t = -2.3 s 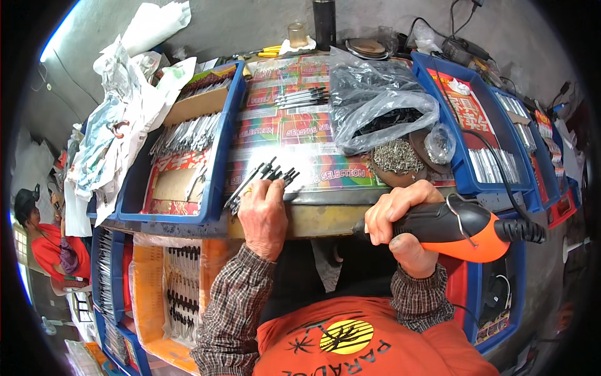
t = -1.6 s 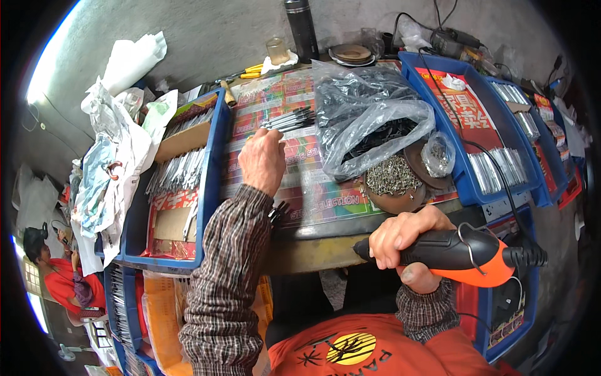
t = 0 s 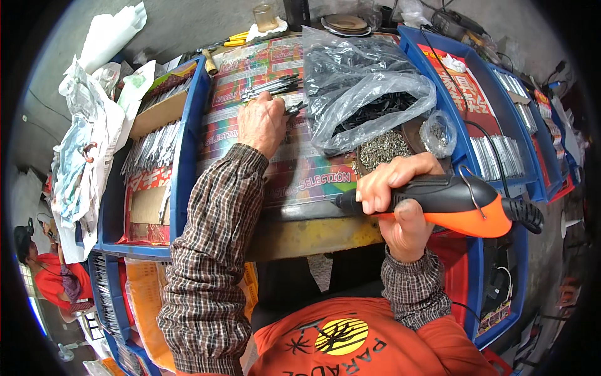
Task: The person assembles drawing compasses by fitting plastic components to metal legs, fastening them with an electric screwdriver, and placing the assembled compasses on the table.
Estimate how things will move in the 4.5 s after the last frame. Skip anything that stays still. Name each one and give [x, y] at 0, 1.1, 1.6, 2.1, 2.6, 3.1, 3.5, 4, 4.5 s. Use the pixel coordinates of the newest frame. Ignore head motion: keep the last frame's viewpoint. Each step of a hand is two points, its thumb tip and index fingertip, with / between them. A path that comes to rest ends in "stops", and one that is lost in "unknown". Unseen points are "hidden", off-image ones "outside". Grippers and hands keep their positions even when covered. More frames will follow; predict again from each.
black and orange electric screwdriver: [432, 200] [388, 181] [377, 175] [395, 216] [396, 223] [395, 224] [402, 226] [406, 228] hidden
metal drawing compass with black head: [263, 98] [279, 215] [282, 220] [285, 220] stops
metal drawing compass with black head: [286, 112] [280, 124] stops
left hand: [283, 117]/[278, 111] [286, 216]/[283, 204] [293, 223]/[294, 213] [292, 225]/[289, 220] [294, 226]/[289, 223] [291, 226]/[293, 213] [292, 225]/[294, 216] [292, 227]/[294, 216] [290, 234]/[293, 216]
right hand: [404, 202]/[397, 176] [359, 177]/[365, 150] [355, 172]/[362, 142] [448, 253]/[402, 179] [449, 265]/[404, 187] [441, 264]/[400, 187] [452, 266]/[408, 191] [452, 267]/[412, 195] unknown

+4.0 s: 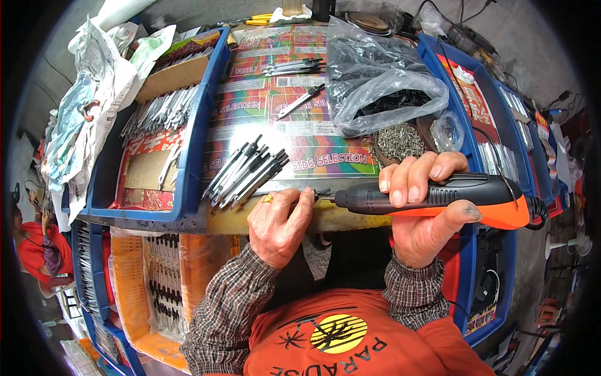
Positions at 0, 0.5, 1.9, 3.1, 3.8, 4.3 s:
black and orange electric screwdriver: [436, 197] hidden [422, 254] [407, 249] [382, 247] [383, 244]
metal drawing compass with black head: [300, 195] [301, 194] [311, 252] [315, 243] stops
left hand: [303, 204]/[310, 191] [301, 210]/[309, 190] [313, 241]/[318, 238] [319, 234]/[319, 236] stops

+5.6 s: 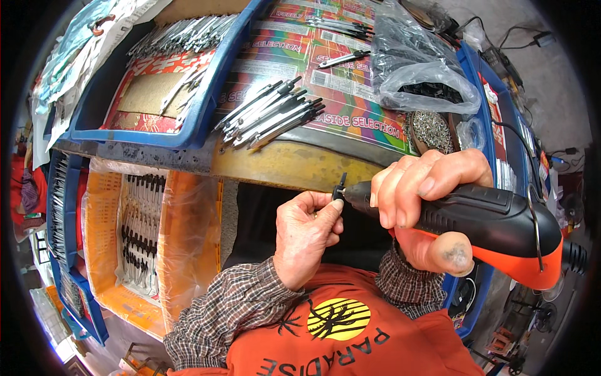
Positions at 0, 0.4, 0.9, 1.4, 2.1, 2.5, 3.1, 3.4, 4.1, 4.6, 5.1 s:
black and orange electric screwdriver: [460, 216] [456, 207] [453, 203] [459, 224] [502, 223] [506, 215] [507, 198] [506, 190] [492, 178] [491, 181] [492, 168]
metal drawing compass with black head: [334, 207] [334, 205] [334, 204] [333, 204] [285, 124] hidden hidden hidden hidden hidden hidden
metal drawing compass with black head: [344, 59] [344, 59] [344, 59] [344, 59] [344, 59] [344, 59] [344, 59] [352, 57] [361, 50] [358, 127] [369, 144]
left hand: [339, 199]/[338, 204] [340, 200]/[337, 204] [341, 198]/[337, 204] [339, 198]/[337, 203] [284, 143]/[287, 130] [275, 117]/[285, 101] [339, 59]/[337, 51] [347, 59]/[340, 52] [369, 57]/[362, 47] [368, 130]/[373, 118] [369, 151]/[376, 141]
right hand: [456, 292]/[436, 186] [454, 290]/[434, 177] [449, 293]/[432, 182] [429, 270]/[414, 177] [497, 250]/[476, 189] [491, 228]/[475, 184] [499, 202]/[483, 167] [501, 184]/[487, 156] [476, 153]/[477, 142] [477, 170]/[478, 146] [508, 169]/[491, 144]

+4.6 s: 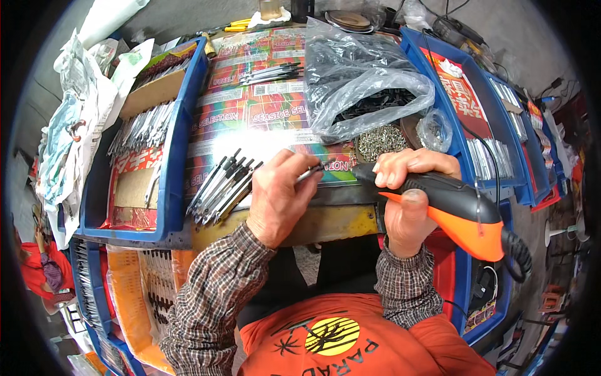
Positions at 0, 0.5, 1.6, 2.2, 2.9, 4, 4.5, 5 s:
black and orange electric screwdriver: [434, 197] [437, 178] [448, 181] [449, 184] stops
metal drawing compass with black head: [302, 175] [320, 185] [320, 185] [323, 186] [322, 187] [327, 187] stops
left hand: [314, 174]/[314, 162] [323, 191]/[325, 181] [321, 189]/[329, 174] [321, 191]/[328, 178] stops
right hand: [405, 196]/[415, 159] [455, 175]/[435, 147] [470, 186]/[442, 153] [475, 188]/[448, 155] stops

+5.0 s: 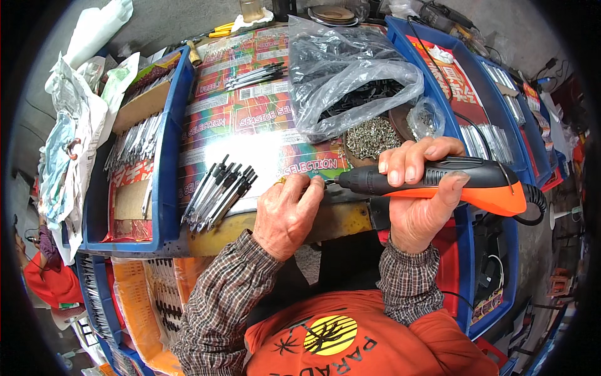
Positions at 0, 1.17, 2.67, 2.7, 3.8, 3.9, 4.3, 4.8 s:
black and orange electric screwdriver: [436, 180] [441, 184] [399, 246] [397, 247] [374, 265] [373, 266] [366, 267] [348, 278]
metal drawing compass with black head: [317, 186] [310, 189] [293, 259] [292, 259] [303, 251] stops
left hand: [311, 194]/[317, 182] [313, 193]/[315, 184] [293, 255]/[294, 245] [293, 255]/[295, 247] [306, 246]/[307, 246] stops
right hand: [463, 185]/[434, 151] [477, 193]/[443, 152] [447, 268]/[409, 208] [444, 268]/[406, 209] [413, 313]/[371, 242] unknown

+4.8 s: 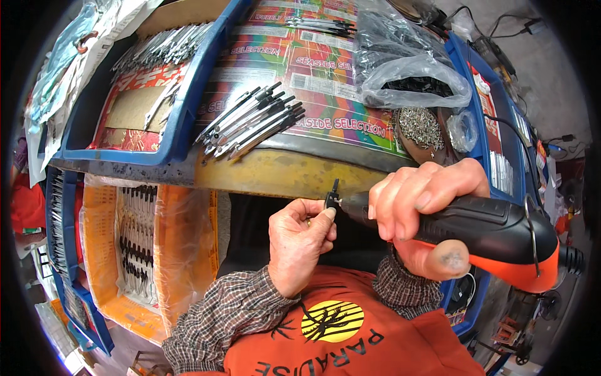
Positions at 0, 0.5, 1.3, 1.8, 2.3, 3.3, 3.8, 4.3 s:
black and orange electric screwdriver: [455, 227] [450, 220] [448, 218] [445, 220] [444, 224] [435, 219] [437, 224] [456, 234]
right hand: [460, 284]/[431, 196] [477, 278]/[442, 197] [461, 285]/[425, 193] [461, 284]/[424, 194] [464, 294]/[429, 191] [416, 293]/[400, 183] [410, 275]/[399, 176] [448, 275]/[423, 193]

